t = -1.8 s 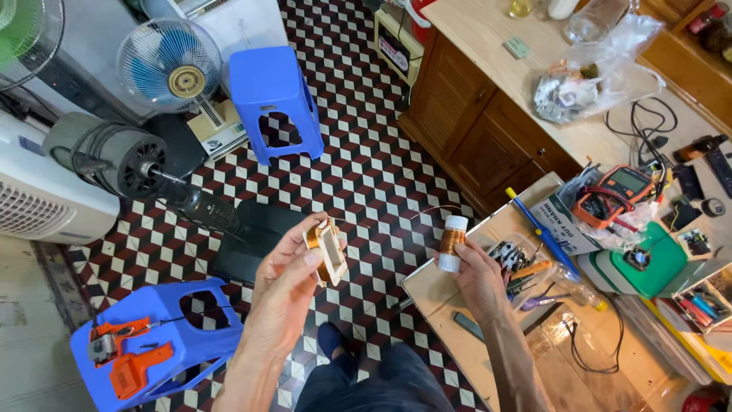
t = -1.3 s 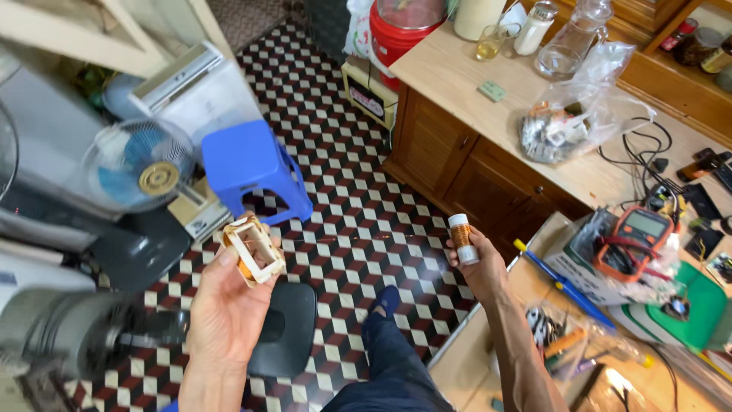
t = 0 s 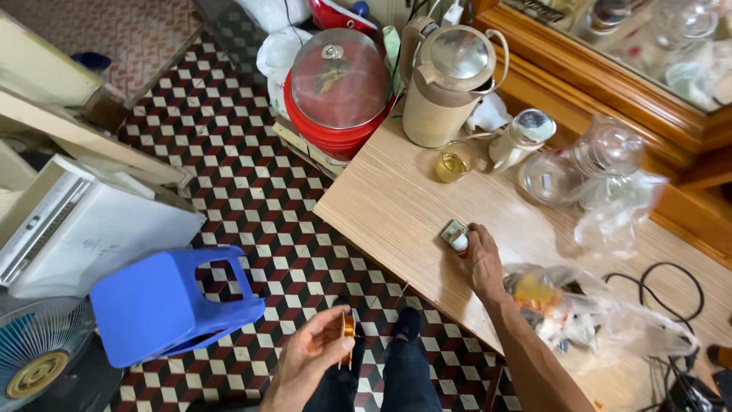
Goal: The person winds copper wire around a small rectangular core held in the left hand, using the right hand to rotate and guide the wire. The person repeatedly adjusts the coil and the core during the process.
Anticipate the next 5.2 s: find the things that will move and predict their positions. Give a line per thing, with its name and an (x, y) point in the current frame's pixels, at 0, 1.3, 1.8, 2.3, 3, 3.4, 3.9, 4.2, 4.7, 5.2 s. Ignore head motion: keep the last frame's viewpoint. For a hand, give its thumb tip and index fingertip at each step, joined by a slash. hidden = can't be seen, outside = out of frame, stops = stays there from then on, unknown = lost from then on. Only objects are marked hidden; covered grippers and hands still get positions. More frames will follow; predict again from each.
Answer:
rectangular white bobbin wound with copper wire: (347, 340) outside outside outside outside outside outside outside outside outside
white spool of copper wire: (460, 244) outside outside outside outside outside outside outside outside outside
small pale green rectangular remote: (452, 231) outside outside outside outside outside outside outside outside outside
left hand: (348, 336)/(345, 311) outside outside outside outside outside outside outside outside outside
right hand: (449, 249)/(465, 236) outside outside outside outside outside outside outside outside outside

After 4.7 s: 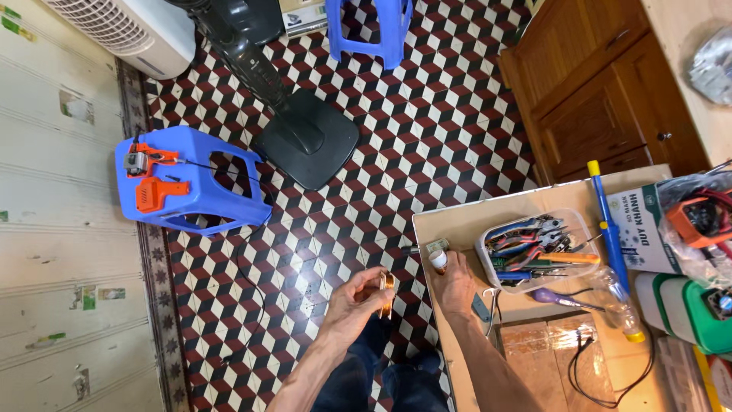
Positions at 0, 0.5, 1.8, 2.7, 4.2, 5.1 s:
rectangular white bobbin wound with copper wire: (387, 294) (387, 291) (460, 347) (484, 353) (518, 385) (564, 364)
white spool of copper wire: (439, 262) (440, 255) (539, 303) (524, 278) stops
small pale green rectangular remote: (436, 247) (450, 231) stops
left hand: (390, 291)/(385, 272) (391, 286)/(386, 269) (469, 355)/(455, 316) (488, 369)/(484, 330) (525, 402)/(521, 364) (568, 356)/(564, 342)
right hand: (426, 262)/(443, 259) (433, 258)/(447, 247) (539, 320)/(547, 292) (520, 382)/(502, 349) (551, 367)/(554, 357) (552, 376)/(541, 366)

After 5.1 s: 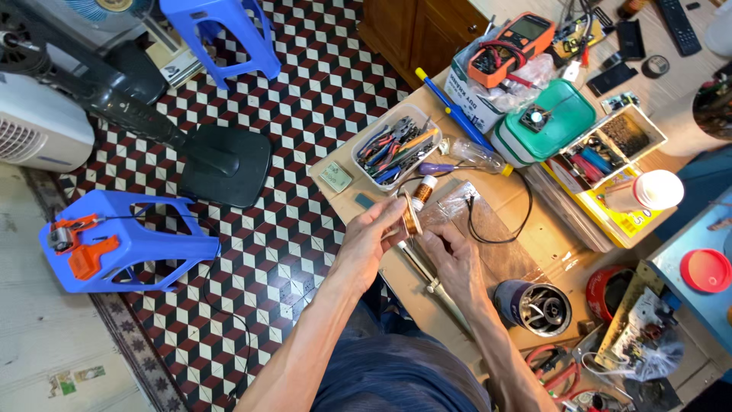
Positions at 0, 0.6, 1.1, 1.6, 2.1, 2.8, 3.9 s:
rectangular white bobbin wound with copper wire: (409, 215) (409, 214) (413, 231) (415, 235) (406, 223) (390, 222) (390, 261)
small pale green rectangular remote: (335, 176) (335, 176) (335, 176) (335, 176) (335, 176) (335, 176) (313, 162)
left hand: (400, 204)/(411, 202) (402, 199)/(406, 196) (416, 231)/(412, 208) (416, 238)/(414, 215) (396, 213)/(405, 208) (385, 216)/(392, 212) (386, 255)/(387, 254)
right hand: (426, 237)/(420, 236) (425, 243)/(423, 239) (430, 209)/(430, 203) (425, 212)/(426, 207) (421, 240)/(423, 237) (414, 250)/(415, 248) (311, 179)/(318, 173)

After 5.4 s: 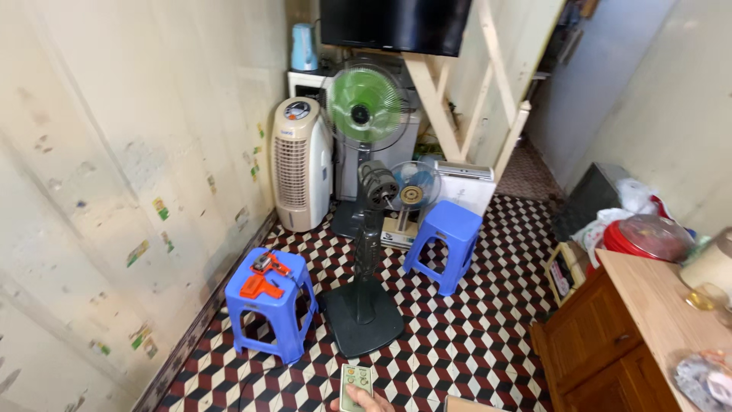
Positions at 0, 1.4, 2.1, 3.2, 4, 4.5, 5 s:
rectangular white bobbin wound with copper wire: hidden outside outside outside (680, 366) outside (622, 362)
small pale green rectangular remote: (357, 387) outside stops
left hand: (443, 384)/(446, 384) outside outside outside (692, 348)/(680, 342) outside (632, 348)/(620, 344)
right hand: (346, 394)/(342, 381) outside outside outside outside outside outside

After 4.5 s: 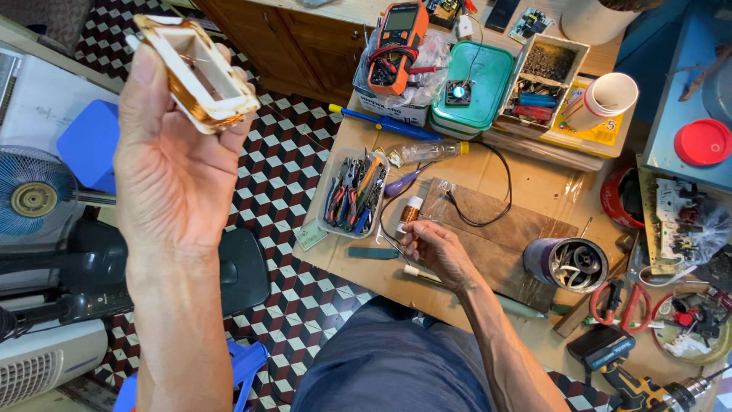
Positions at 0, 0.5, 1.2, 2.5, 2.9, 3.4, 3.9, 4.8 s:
rectangular white bobbin wound with copper wire: (192, 72) (215, 171) (327, 183) (269, 191) (249, 220) (228, 234) (206, 262) (218, 367)
left hand: (134, 72)/(171, 44) (188, 167)/(201, 154) (310, 174)/(321, 169) (246, 187)/(265, 178) (226, 216)/(242, 210) (206, 232)/(221, 225) (184, 259)/(199, 252) (188, 364)/(225, 336)
right hand: (420, 226)/(405, 228) (444, 225)/(425, 227) (523, 262)/(489, 246) (517, 290)/(506, 296) (519, 292)/(506, 291) (519, 295)/(505, 293) (486, 304)/(498, 277) (394, 269)/(383, 259)

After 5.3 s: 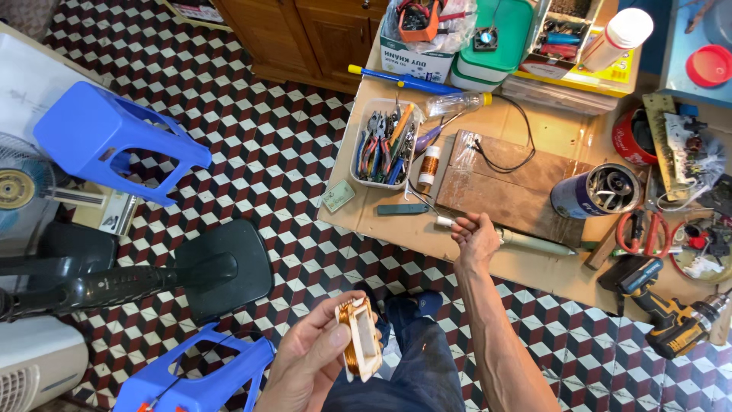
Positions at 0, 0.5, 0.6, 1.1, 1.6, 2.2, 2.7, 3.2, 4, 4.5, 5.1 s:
rectangular white bobbin wound with copper wire: (358, 338) (372, 357) (372, 358) (351, 356) (364, 341) (367, 339) (354, 314) (319, 251) (273, 235) (270, 227) (237, 233)
left hand: (341, 322)/(358, 300) (355, 341)/(370, 312) (353, 347)/(372, 315) (334, 344)/(352, 315) (351, 324)/(362, 297) (353, 323)/(365, 298) (339, 302)/(359, 282) (303, 243)/(317, 230) (257, 228)/(266, 223) (250, 219)/(263, 213) (214, 224)/(228, 215)
right hand: (481, 215)/(468, 215) (477, 193)/(473, 199) (464, 190)/(464, 196) (457, 189)/(449, 190) (478, 205)/(472, 200) (467, 199)/(469, 199) (493, 227)/(493, 221) (516, 256)/(514, 245) (546, 265)/(550, 258) (551, 250)/(553, 241) (529, 252)/(570, 223)

